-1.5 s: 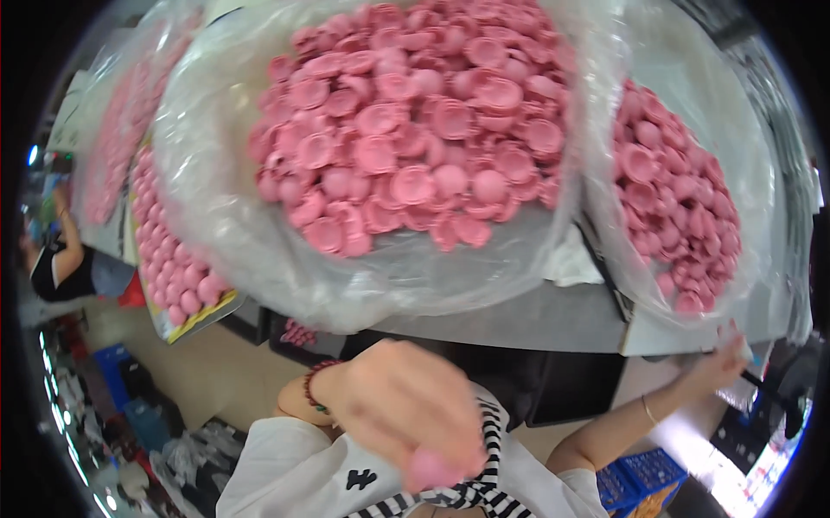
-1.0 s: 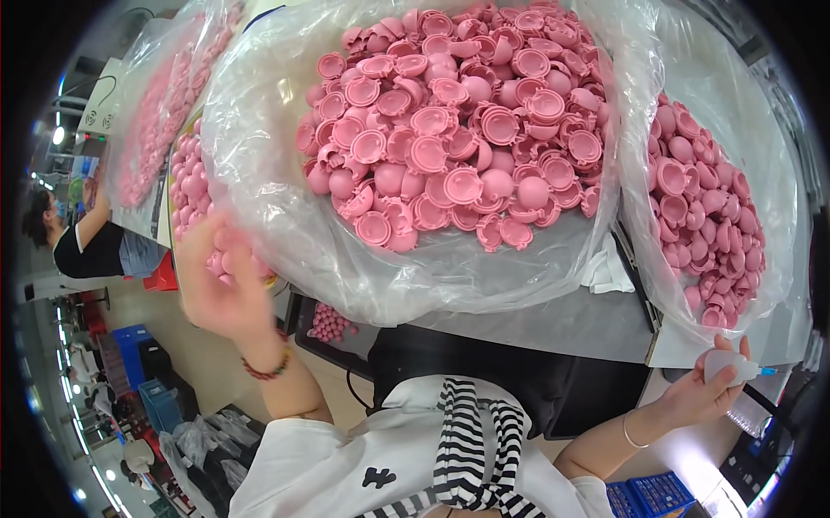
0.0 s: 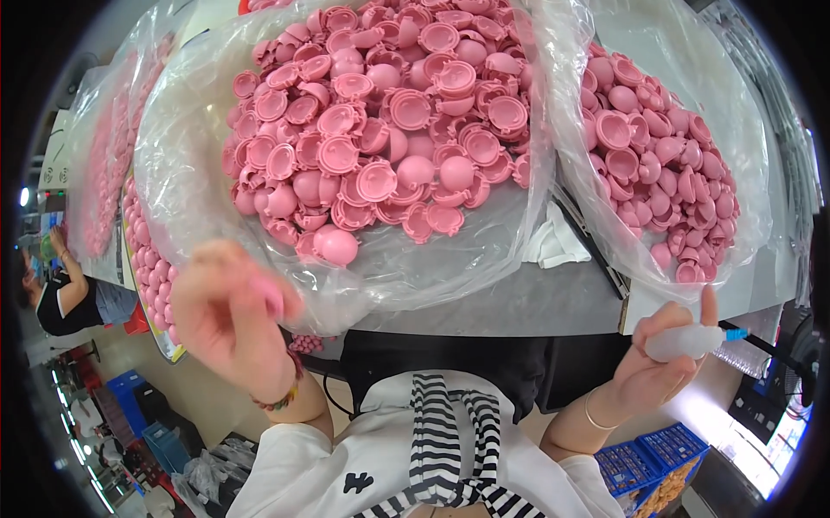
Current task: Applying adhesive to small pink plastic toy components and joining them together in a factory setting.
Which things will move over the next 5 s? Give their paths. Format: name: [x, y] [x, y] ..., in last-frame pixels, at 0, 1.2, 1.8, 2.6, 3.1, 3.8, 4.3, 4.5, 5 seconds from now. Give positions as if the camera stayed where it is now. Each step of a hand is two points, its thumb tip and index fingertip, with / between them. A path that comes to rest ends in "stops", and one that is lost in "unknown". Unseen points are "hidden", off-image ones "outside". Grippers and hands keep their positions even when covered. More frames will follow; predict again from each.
glue bottle with blue nozzle: [687, 342] [615, 389] [631, 389] [736, 283] stops
pink plastic half shell: [267, 295] [524, 344] [522, 336] [526, 345] [512, 351] [515, 330] [527, 345] stops
pink plastic half shell: hidden hidden hidden hidden [677, 260] [551, 313] [544, 345] [543, 345] [530, 353]
left hand: [274, 278]/[266, 275] [503, 373]/[521, 314] [509, 359]/[523, 318] [507, 381]/[523, 321] [491, 388]/[507, 321] [505, 366]/[511, 296] [519, 362]/[530, 318] [519, 367]/[532, 321] [530, 385]/[542, 315]
right hand: [690, 363]/[697, 291] [591, 476]/[606, 367] [612, 466]/[630, 366] [736, 300]/[757, 308] [669, 263]/[682, 241] [553, 326]/[567, 291] [529, 356]/[559, 324] [529, 354]/[559, 324] [526, 359]/[548, 345]

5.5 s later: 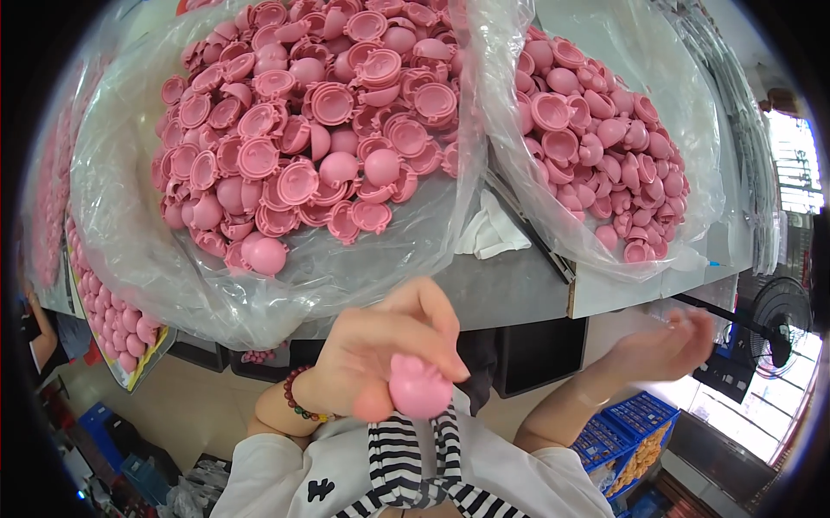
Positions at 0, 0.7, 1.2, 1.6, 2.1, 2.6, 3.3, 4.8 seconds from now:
glue bottle with blue nozzle: [691, 260] [699, 312] [657, 314] [645, 339] [523, 369] [548, 347] [596, 393] [653, 355]
pink plastic half shell: [420, 387] [171, 372] hidden hidden hidden hidden hidden hidden
pink plastic half shell: [420, 387] [171, 372] hidden hidden hidden hidden hidden hidden
pink plastic half shell: [267, 255] [267, 255] [265, 260] [259, 264] [446, 360] [458, 328] [461, 338] [443, 347]
left hand: [377, 418]/[457, 354] [170, 378]/[163, 335] [269, 276]/[252, 246] [271, 274]/[257, 247] [444, 371]/[464, 342] [422, 337]/[447, 311] [438, 370]/[460, 301] [426, 370]/[426, 321]
right hand: [683, 318]/[693, 313] [702, 309]/[701, 293] [665, 322]/[664, 283] [648, 350]/[648, 310] [515, 395]/[492, 343] [527, 377]/[518, 321] [587, 454]/[599, 363] [660, 379]/[680, 332]

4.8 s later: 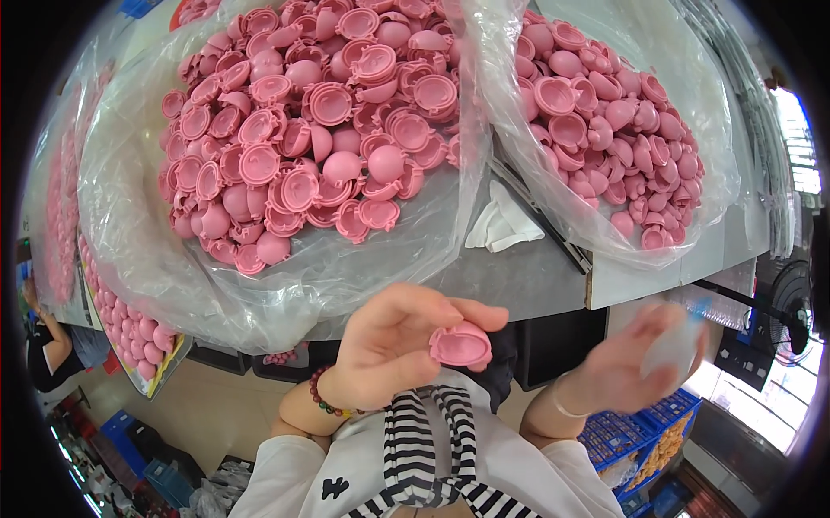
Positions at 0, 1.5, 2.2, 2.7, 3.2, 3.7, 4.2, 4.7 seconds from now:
glue bottle with blue nozzle: [674, 350] [709, 257] [709, 257] [709, 257] [709, 257] [726, 295] [657, 342] [614, 377]
pink plastic half shell: [460, 346] [482, 333] [498, 347] [488, 351] [454, 356] [373, 409] hidden hidden
pink plastic half shell: hidden [525, 336] [509, 346] [495, 353] [454, 356] [373, 409] hidden hidden
pink plastic half shell: [272, 247] [272, 247] [272, 247] [272, 247] [272, 247] [272, 247] [272, 247] [330, 283]
left hand: [444, 369]/[443, 319] [472, 363]/[478, 303] [497, 376]/[506, 315] [492, 378]/[499, 324] [399, 333]/[477, 353] [334, 458]/[404, 414] [111, 292]/[97, 283] [286, 265]/[273, 237]
right hand: [682, 374]/[702, 324] [516, 337]/[530, 298] [490, 368]/[517, 323] [488, 361]/[510, 359] [717, 271]/[731, 284] [717, 272]/[718, 262] [671, 307]/[678, 276] [624, 346]/[640, 300]

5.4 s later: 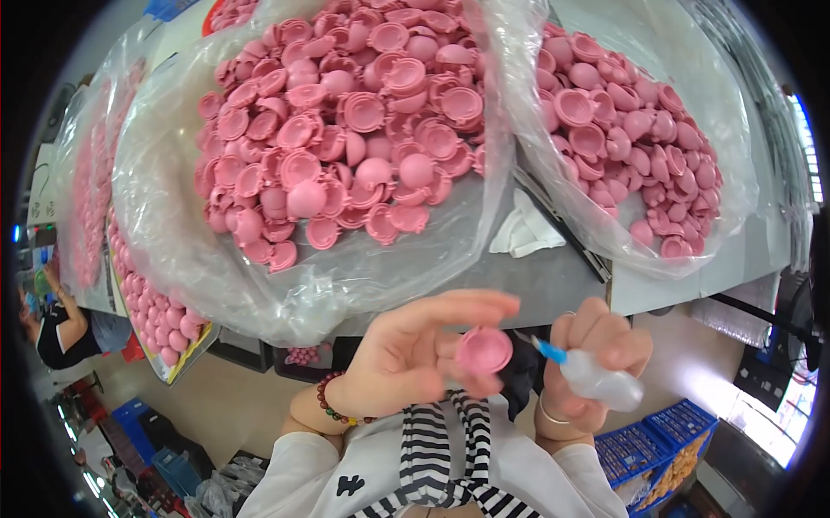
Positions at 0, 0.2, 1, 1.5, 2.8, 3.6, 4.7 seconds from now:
glue bottle with blue nozzle: [598, 378] [604, 391] [588, 382] [618, 372] [722, 258] stops
pink plastic half shell: [484, 351] [495, 339] [498, 337] [491, 329] [486, 348] [502, 345] [454, 358]
pink plastic half shell: hidden hidden hidden hidden hidden [519, 345] [455, 358]
left hand: [448, 378]/[478, 314] [477, 368]/[498, 297] [477, 367]/[496, 307] [487, 358]/[498, 322] [469, 376]/[487, 307] [496, 362]/[505, 314] [410, 391]/[487, 341]
right hand: [560, 419]/[596, 350] [567, 460]/[595, 359] [564, 451]/[576, 353] [618, 454]/[643, 360] [547, 319]/[533, 298] [509, 355]/[527, 324] [737, 299]/[749, 305]

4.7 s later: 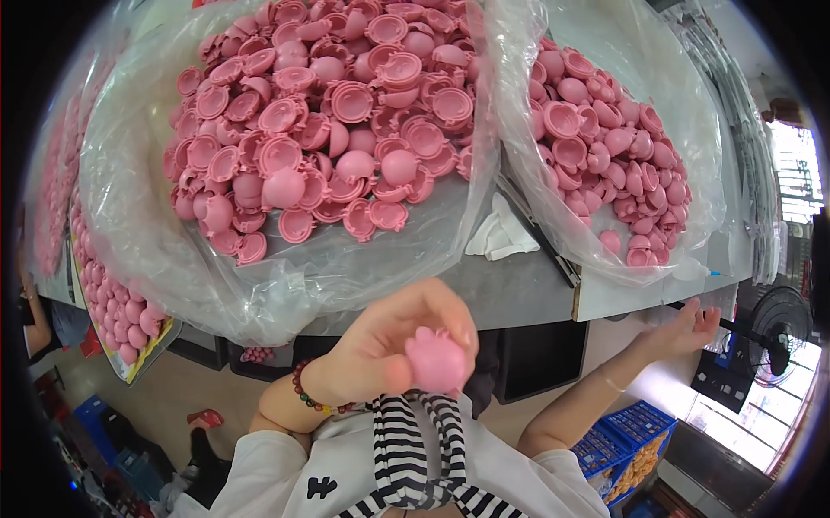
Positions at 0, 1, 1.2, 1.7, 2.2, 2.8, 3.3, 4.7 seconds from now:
glue bottle with blue nozzle: [691, 271] [508, 284] [537, 288] [557, 316] [550, 405] [616, 397] [573, 405] [705, 283]
pink plastic half shell: [437, 361] [319, 409] [103, 263] hidden hidden hidden hidden hidden
pink plastic half shell: [437, 361] [319, 409] [103, 263] hidden hidden hidden hidden hidden
pink plastic half shell: [250, 247] [250, 247] [250, 247] [244, 251] [444, 362] [469, 345] [469, 344] [476, 363]
left hand: [397, 398]/[465, 343] [332, 453]/[301, 356] [112, 265]/[94, 256] [253, 267]/[246, 253] [460, 396]/[454, 351] [451, 376]/[468, 305] [446, 372]/[467, 312] [448, 387]/[474, 322]
right hand: [699, 304]/[711, 310] [502, 293]/[513, 252] [548, 295]/[538, 255] [574, 330]/[555, 281] [545, 427]/[525, 370] [593, 456]/[607, 359] [559, 479]/[555, 368] [694, 278]/[706, 281]

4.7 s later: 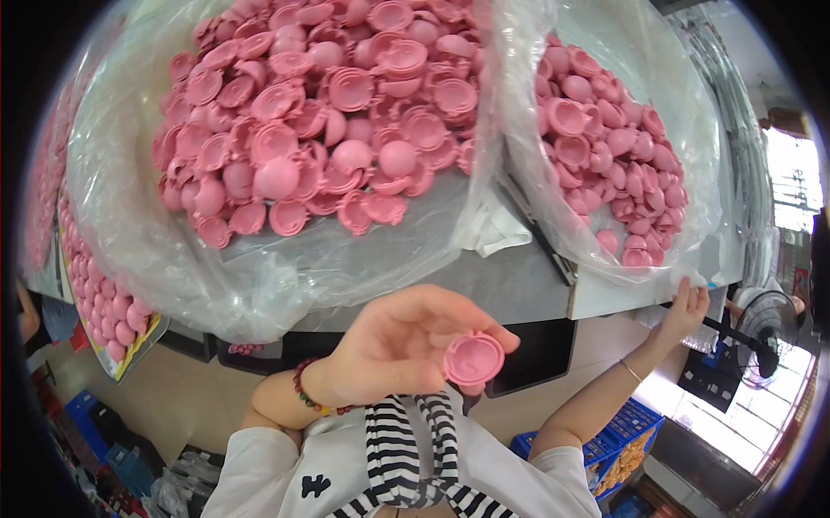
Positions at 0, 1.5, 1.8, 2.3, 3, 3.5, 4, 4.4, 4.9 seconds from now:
glue bottle with blue nozzle: [693, 280] [682, 264] [682, 264] [682, 264] [682, 264] [682, 264] [682, 264] [682, 264] [696, 310]
pink plastic half shell: [472, 359] [439, 337] [447, 327] [460, 339] [466, 341] [457, 351] [431, 358] [434, 360] [86, 285]
pink plastic half shell: hidden [487, 283] [485, 279] [478, 337] [478, 338] [463, 353] [431, 358] [434, 360] [89, 283]
left hand: [444, 383]/[469, 318] [427, 375]/[431, 300] [437, 358]/[442, 297] [454, 359]/[462, 312] [462, 365]/[473, 315] [464, 378]/[470, 328] [399, 391]/[464, 331] [417, 404]/[453, 341] [102, 287]/[87, 276]
right hand: [682, 275]/[694, 277] [499, 304]/[509, 269] [496, 302]/[503, 267] [468, 352]/[489, 315] [460, 355]/[487, 320] [455, 359]/[479, 357] [589, 337]/[594, 340] [674, 273]/[686, 277] [694, 299]/[692, 282]

